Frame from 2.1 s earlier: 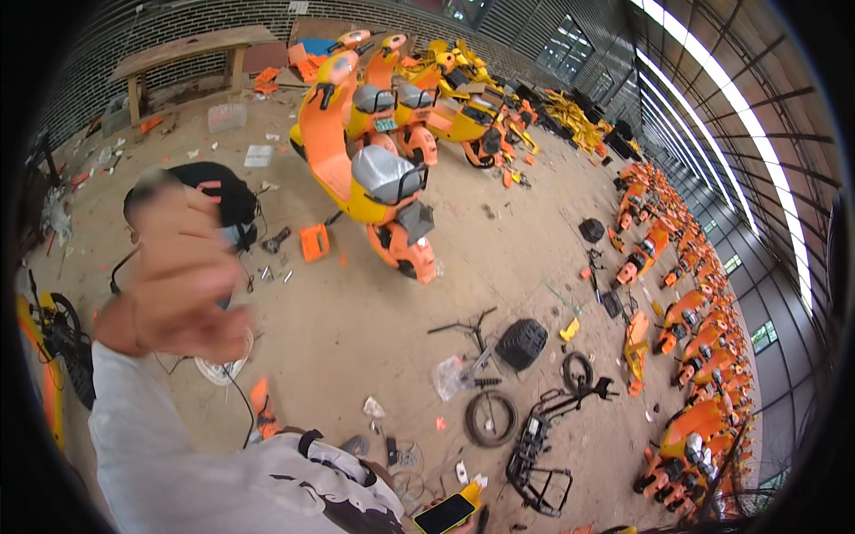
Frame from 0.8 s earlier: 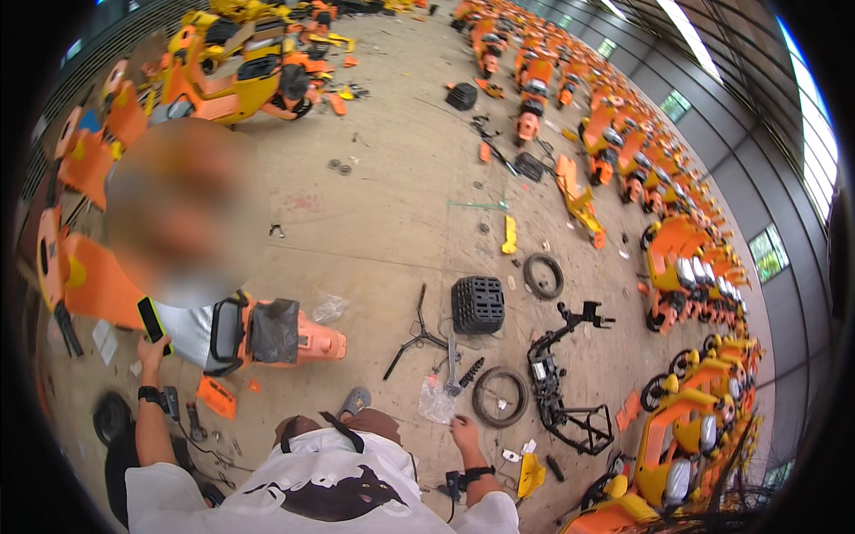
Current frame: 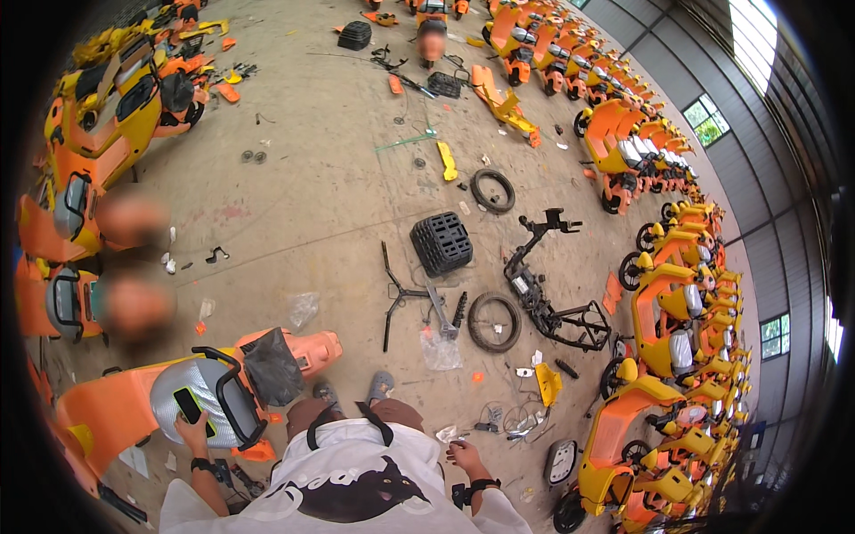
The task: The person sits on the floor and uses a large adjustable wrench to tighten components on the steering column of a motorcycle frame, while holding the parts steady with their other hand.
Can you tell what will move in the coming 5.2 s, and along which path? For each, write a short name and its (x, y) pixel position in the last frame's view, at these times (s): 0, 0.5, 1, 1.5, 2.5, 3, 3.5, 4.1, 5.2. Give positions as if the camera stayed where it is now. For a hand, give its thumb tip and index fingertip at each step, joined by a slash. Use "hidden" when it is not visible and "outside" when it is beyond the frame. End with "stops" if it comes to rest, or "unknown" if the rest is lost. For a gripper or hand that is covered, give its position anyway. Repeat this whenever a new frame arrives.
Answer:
left hand: (203, 414)/(180, 410) (194, 408)/(178, 405) (200, 408)/(183, 404) (197, 407)/(178, 403) (342, 287)/(343, 289) (326, 221)/(325, 226) (426, 174)/(424, 175) (508, 166)/(507, 165) (532, 190)/(533, 195)
right hand: (449, 444)/(448, 443) (464, 438)/(461, 438) (461, 430)/(458, 429) (457, 423)/(455, 422) (710, 183)/(713, 187) unknown

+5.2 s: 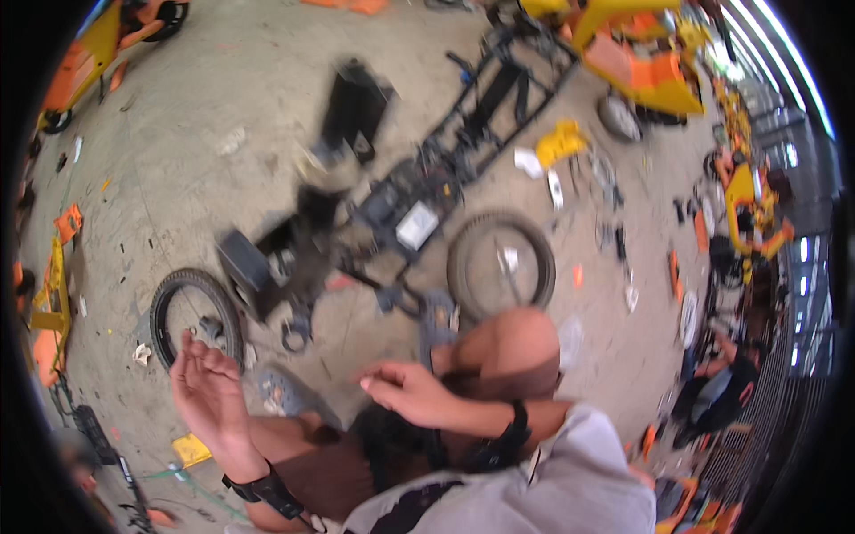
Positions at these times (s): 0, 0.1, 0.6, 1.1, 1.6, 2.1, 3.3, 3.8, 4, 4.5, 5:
left hand: (184, 354)/(191, 326) (181, 367)/(185, 336) (227, 375)/(231, 358) (166, 296)/(172, 281) (151, 284)/(157, 287) (151, 288)/(159, 289) (158, 295)/(167, 294) (159, 297)/(169, 294) (162, 297)/(171, 294) (162, 298)/(172, 296) (167, 308)/(177, 304)
right hand: (364, 384)/(355, 383) (369, 403)/(359, 401) (548, 392)/(528, 400) (565, 351)/(558, 350) (498, 397)/(497, 403) (484, 396)/(494, 400) (484, 403)/(487, 404) stops

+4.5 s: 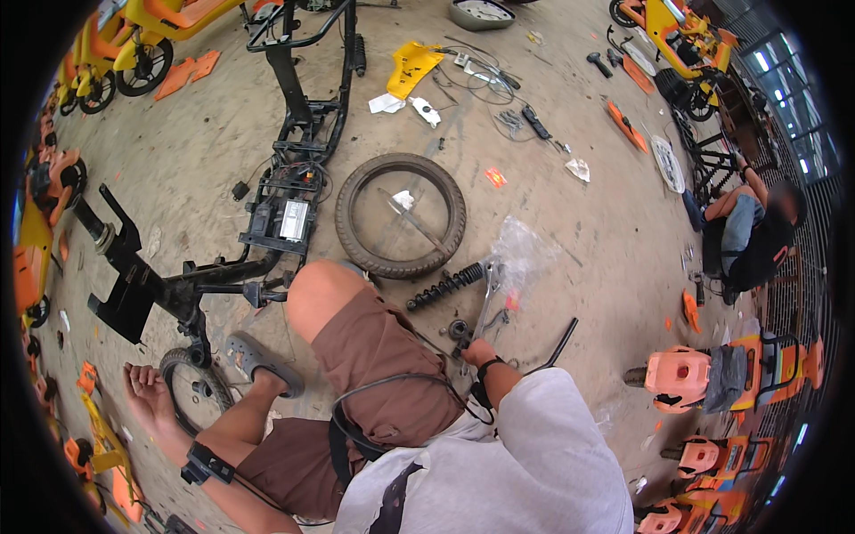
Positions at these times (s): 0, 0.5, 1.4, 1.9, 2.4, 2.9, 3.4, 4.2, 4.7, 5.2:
left hand: (125, 369)/(128, 364) (126, 372)/(130, 367) (126, 376)/(130, 370) (126, 376)/(130, 370) (126, 376)/(130, 372) (124, 373)/(128, 368) (123, 364)/(127, 359) (121, 374)/(125, 368) (118, 366)/(122, 359) (98, 355)/(103, 349)
right hand: (460, 350)/(472, 350) (462, 349)/(473, 348) (466, 350)/(476, 351) (464, 350)/(474, 351) (464, 352)/(471, 350) (464, 352)/(467, 354) (463, 349)/(467, 349) (473, 342)/(482, 349) (474, 336)/(484, 341) (490, 325)/(490, 329)

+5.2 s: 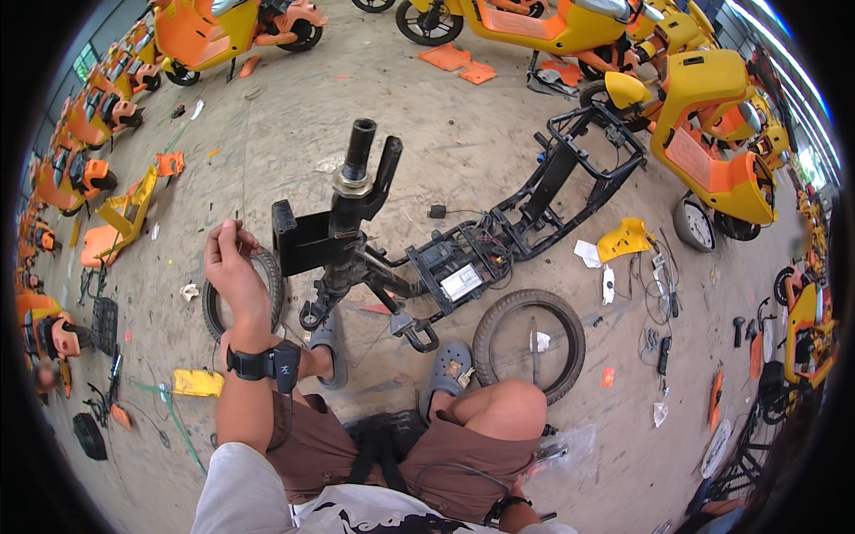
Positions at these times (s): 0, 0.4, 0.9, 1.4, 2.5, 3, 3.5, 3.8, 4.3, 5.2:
large silver adjustable wrench: (540, 458) (547, 466) (648, 462) (569, 381) (399, 311) (401, 299) (388, 294) (376, 301) (400, 301) (363, 308)
left hand: (228, 222)/(237, 223) (265, 229)/(273, 228) (254, 231)/(267, 230) (290, 252)/(289, 244) (369, 291)/(424, 310) (363, 265)/(428, 282) (355, 258)/(414, 281) (350, 261)/(409, 282) (369, 295)/(424, 300) (326, 288)/(359, 310)
right hand: (505, 470)/(501, 473) (539, 469)/(532, 468) (609, 480)/(612, 481) (492, 459)/(520, 438) (368, 372)/(377, 352) (394, 353)/(376, 330) (384, 323)/(361, 323) (361, 320)/(342, 321) (388, 320)/(376, 334) (342, 316)/(328, 325)

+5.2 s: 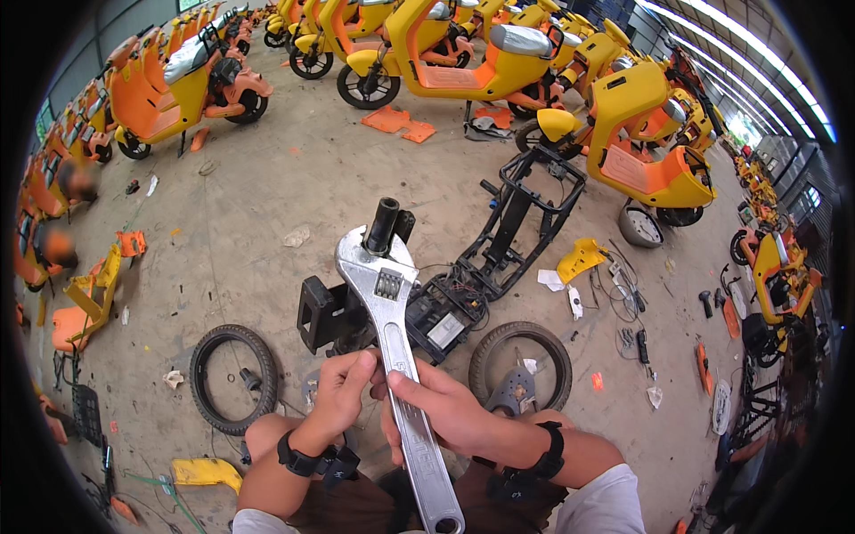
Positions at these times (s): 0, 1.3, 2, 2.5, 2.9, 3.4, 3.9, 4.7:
large silver adjustable wrench: (398, 363) (425, 368) (425, 372) (428, 372) (421, 370) (413, 369) (430, 380) (440, 379)
left hand: (366, 352)/(392, 367) (420, 344)/(431, 348) (423, 346)/(431, 354) (424, 345)/(432, 354) (416, 347)/(424, 354) (407, 346)/(416, 354) (417, 349)/(424, 351) (428, 367)/(443, 349)
right hand: (395, 371)/(377, 383) (416, 418)/(427, 406) (413, 427)/(424, 418) (417, 425)/(432, 409) (412, 423)/(427, 409) (411, 423)/(416, 393) (421, 421)/(422, 407) (439, 421)/(430, 408)

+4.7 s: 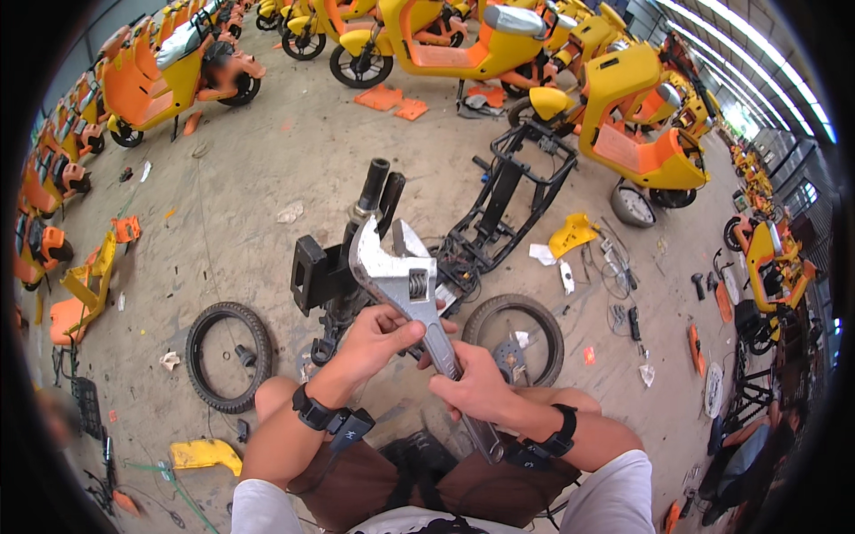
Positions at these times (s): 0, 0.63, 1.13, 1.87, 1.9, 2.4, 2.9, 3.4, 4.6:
large silver adjustable wrench: (433, 336) (427, 308) (444, 296) (439, 294) (440, 293) (430, 298) (408, 308) (288, 319) (317, 134)
left hand: (421, 322)/(436, 308) (403, 287)/(428, 280) (407, 267)/(441, 264) (391, 256)/(436, 254) (392, 256)/(436, 254) (391, 261)/(431, 266) (303, 256)/(304, 248) (300, 254)/(299, 247) (347, 272)/(319, 247)
right hand: (433, 380)/(424, 367) (483, 413)/(485, 354) (520, 408)/(517, 346) (554, 423)/(535, 404) (562, 421)/(535, 407) (555, 437)/(520, 433) (428, 507)/(441, 482) (197, 478)/(210, 464) (227, 82)/(231, 61)

